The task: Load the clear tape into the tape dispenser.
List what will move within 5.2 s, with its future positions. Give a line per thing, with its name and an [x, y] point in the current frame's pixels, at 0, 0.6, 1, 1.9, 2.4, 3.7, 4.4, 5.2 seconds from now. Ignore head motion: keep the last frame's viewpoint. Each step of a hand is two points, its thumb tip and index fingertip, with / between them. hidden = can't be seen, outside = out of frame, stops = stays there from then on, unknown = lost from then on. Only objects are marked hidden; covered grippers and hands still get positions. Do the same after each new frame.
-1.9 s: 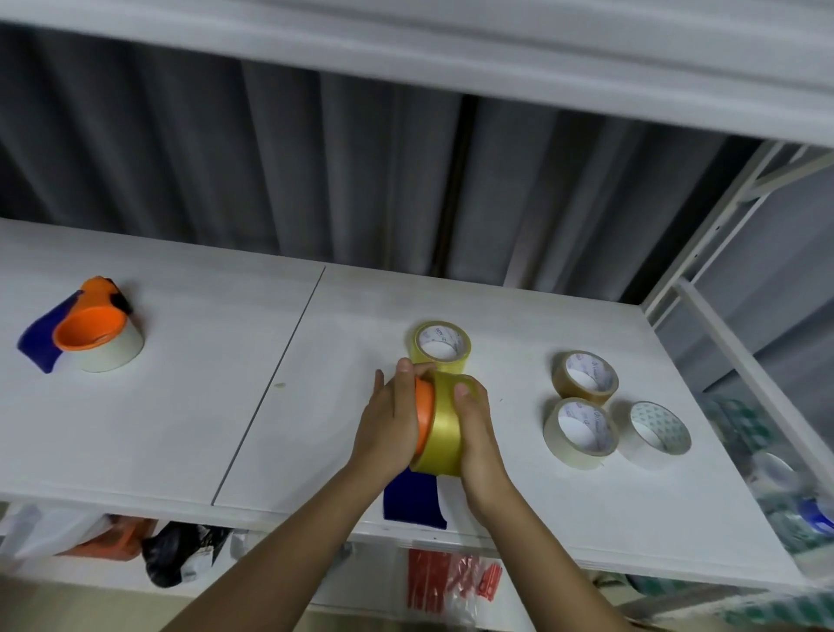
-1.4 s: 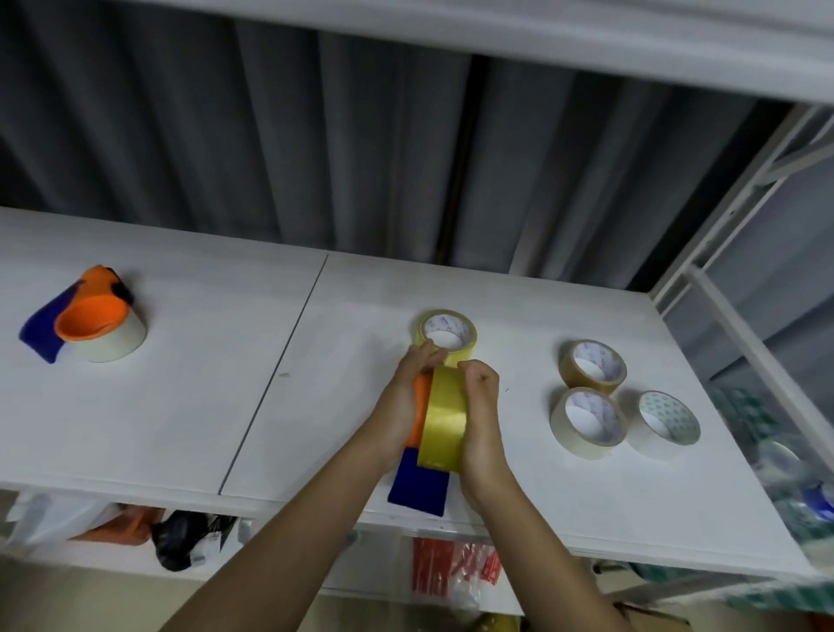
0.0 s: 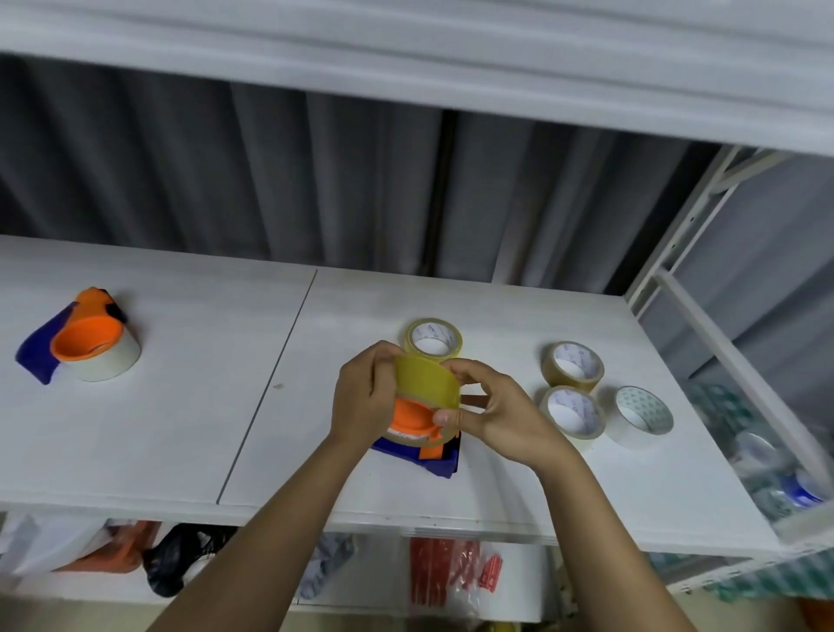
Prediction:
yellow tape roll: [424, 391] [399, 380] [417, 408] [442, 429] [438, 436] [443, 444] [441, 442] [447, 438]
orange and blue tape dispenser: [420, 433] [408, 424] [433, 437] [461, 447] [450, 454] [454, 459] [453, 453] [459, 447]
left hand: [383, 355]/[406, 364] [347, 331]/[384, 356] [408, 374]/[416, 377] [435, 437]/[444, 419] [434, 424]/[437, 424] [447, 425]/[447, 430] [438, 419]/[440, 425] [444, 434]/[457, 392]
right hand: [429, 414]/[431, 371] [428, 394]/[425, 363] [450, 400]/[440, 369] [423, 471]/[449, 389] [448, 418]/[449, 394] [450, 441]/[454, 394] [456, 427]/[448, 396] [451, 437]/[455, 393]

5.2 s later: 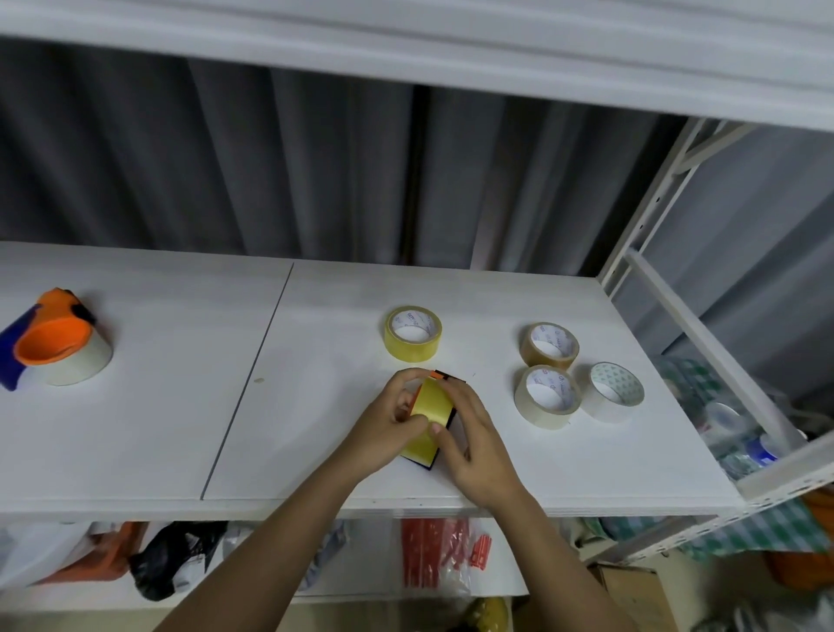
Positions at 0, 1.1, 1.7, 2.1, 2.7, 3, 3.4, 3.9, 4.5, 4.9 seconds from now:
orange and blue tape dispenser: [440, 427] [426, 431] [427, 424] stops
left hand: [426, 416]/[437, 374] [424, 427]/[440, 385] [417, 419]/[438, 379] [419, 419]/[438, 378] [419, 419]/[436, 375] [418, 417]/[436, 375] [419, 417]/[437, 375] [422, 414]/[438, 375] [424, 404]/[434, 375] [421, 401]/[425, 392]
right hand: [432, 418]/[435, 376] [444, 397]/[431, 379] [445, 422]/[442, 409] [452, 421]/[444, 409] [441, 413]/[447, 409] [440, 401]/[440, 389] [450, 399]/[443, 388] [450, 391]/[449, 392] [454, 375]/[452, 381] [448, 376]/[437, 386]

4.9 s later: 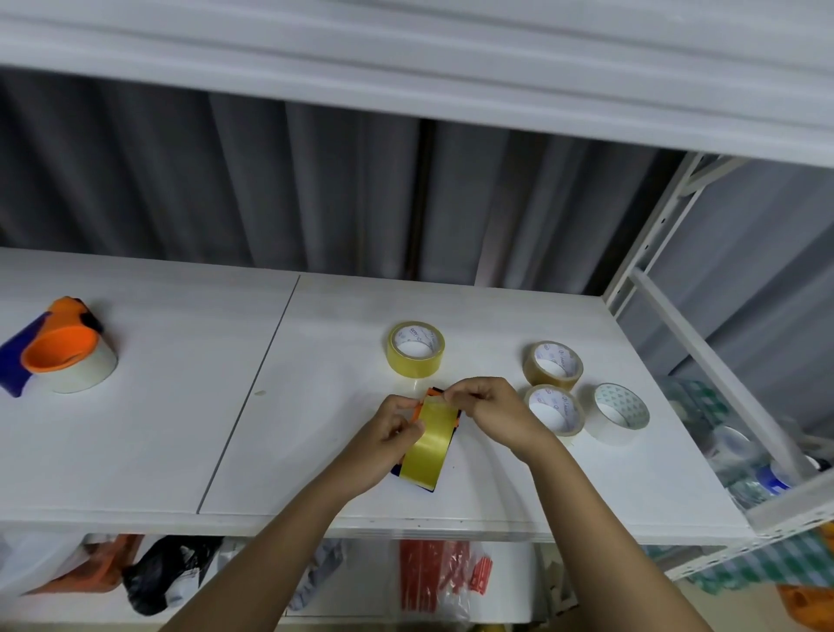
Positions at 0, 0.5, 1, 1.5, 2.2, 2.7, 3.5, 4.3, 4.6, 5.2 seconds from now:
yellow tape roll: [429, 443] [428, 443] [426, 445] [429, 422] [423, 428] [440, 424] [412, 425] [392, 410] [399, 410] [406, 414]
orange and blue tape dispenser: [427, 440] [427, 442] [440, 449] [439, 455] [440, 452] [454, 446] [441, 431] [427, 408] stops
left hand: [422, 418]/[425, 409] [422, 418]/[426, 408] [419, 415]/[428, 404] [452, 429]/[416, 406] [443, 440]/[413, 412] [453, 427]/[427, 404] [436, 439]/[408, 410] [393, 429]/[387, 391] [419, 419]/[409, 382] [402, 388]/[410, 382]
right hand: [449, 394]/[438, 403] [446, 393]/[428, 398] [437, 391]/[431, 365] [448, 393]/[440, 402] [478, 394]/[474, 401] [480, 391]/[474, 399] [494, 397]/[491, 410] [496, 380]/[491, 391] [487, 378]/[481, 390] [482, 388]/[482, 400]

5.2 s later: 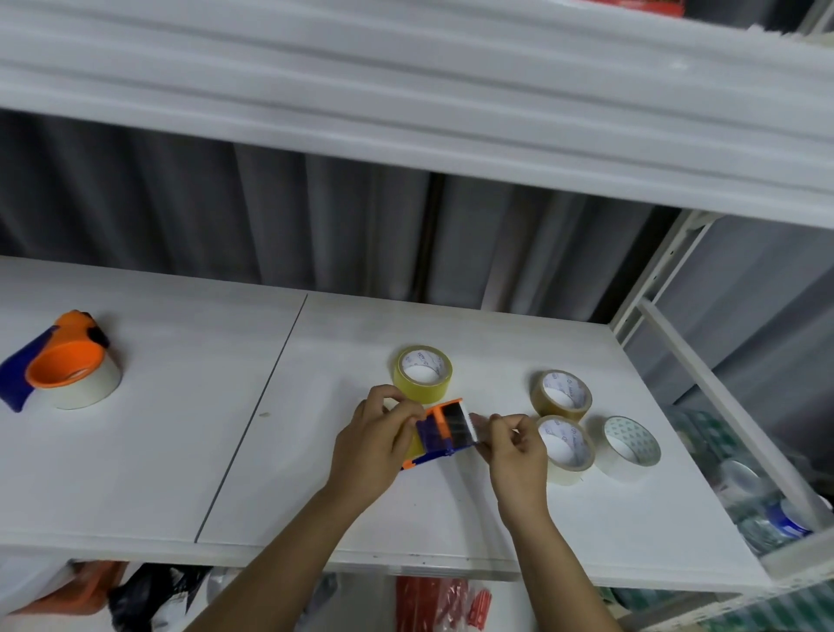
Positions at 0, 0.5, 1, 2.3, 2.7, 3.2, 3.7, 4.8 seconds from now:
yellow tape roll: [414, 444] [414, 446] [414, 446] [400, 438] stops
orange and blue tape dispenser: [437, 434] [435, 434] [435, 434] [432, 432] [429, 429] [423, 430] [429, 434] [418, 431]
left hand: [411, 418]/[419, 411] [414, 426]/[423, 410] [412, 424]/[422, 411] [429, 437]/[410, 412] [427, 432]/[405, 411] [404, 431]/[403, 408] [404, 434]/[409, 409] [444, 458]/[413, 407]
right hand: [493, 420]/[493, 433] [494, 426]/[497, 436] [494, 423]/[492, 433] [486, 406]/[475, 415] [477, 393]/[469, 401] [477, 394]/[469, 406] [489, 395]/[482, 404] [455, 411]/[454, 409]

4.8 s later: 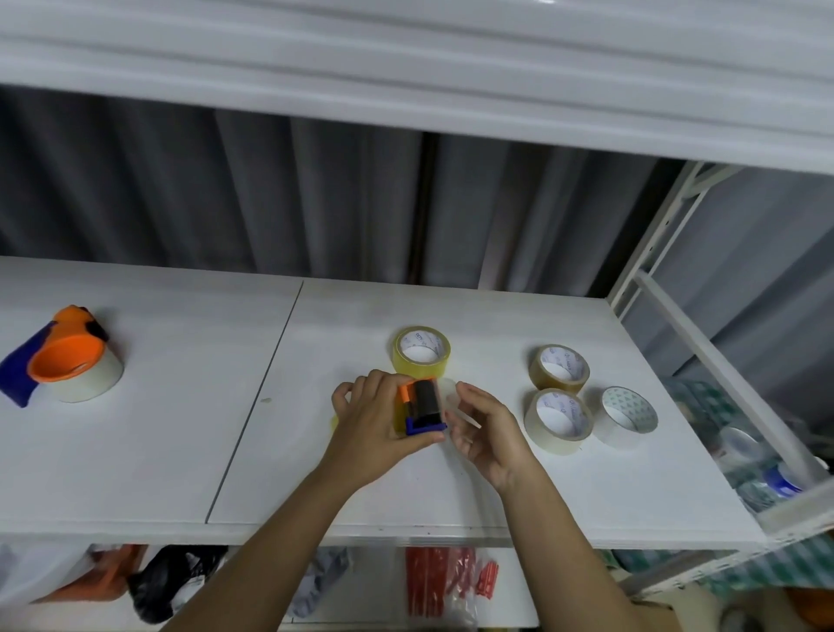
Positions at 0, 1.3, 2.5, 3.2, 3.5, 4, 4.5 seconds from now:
yellow tape roll: [397, 414] [380, 417] [373, 414] [370, 399] [373, 441] [371, 444] [247, 459]
orange and blue tape dispenser: [417, 408] [401, 407] [392, 406] [392, 392] [397, 406] [398, 414] [288, 433]
left hand: [443, 432]/[412, 384] [425, 431]/[394, 386] [419, 427]/[385, 382] [398, 388]/[375, 362] [380, 379]/[380, 370] [401, 492]/[369, 427] [267, 482]/[240, 420]
right hand: [453, 387]/[452, 385] [437, 384]/[427, 388] [419, 407]/[411, 406] [378, 439]/[391, 398] [396, 430]/[400, 407] [392, 449]/[394, 426] [294, 455]/[314, 408]

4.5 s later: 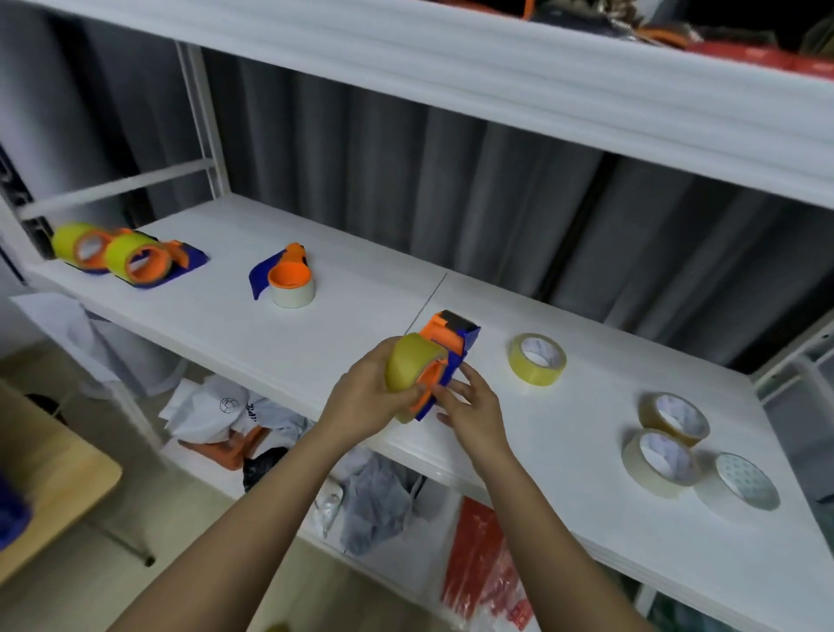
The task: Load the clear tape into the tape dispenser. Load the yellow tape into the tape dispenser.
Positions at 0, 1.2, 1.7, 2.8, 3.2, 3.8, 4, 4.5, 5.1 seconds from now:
yellow tape roll: [413, 367] [157, 212] [160, 162] [170, 212] [170, 212] [170, 212] [170, 212] [170, 212] hidden
orange and blue tape dispenser: [438, 365] [200, 234] [197, 188] [200, 225] stops
orange and blue tape dispenser with whitish roll: [287, 276] [287, 276] [287, 276] [287, 276] [289, 274] [285, 248] [303, 282] [404, 351] [526, 413]
left hand: [431, 382]/[418, 339] [162, 214]/[131, 195] [159, 161]/[142, 140] [195, 202]/[208, 185] [220, 241]/[235, 237] [244, 239]/[249, 201] [279, 257]/[294, 216] [398, 338]/[429, 295] [523, 358]/[531, 332]
right hand: [436, 383]/[454, 358] [229, 264]/[222, 258] [206, 215]/[194, 212] [250, 235]/[247, 226] [268, 290]/[277, 268] [287, 225]/[292, 220] [305, 248]/[296, 248] [417, 302]/[409, 306] [554, 383]/[561, 354]

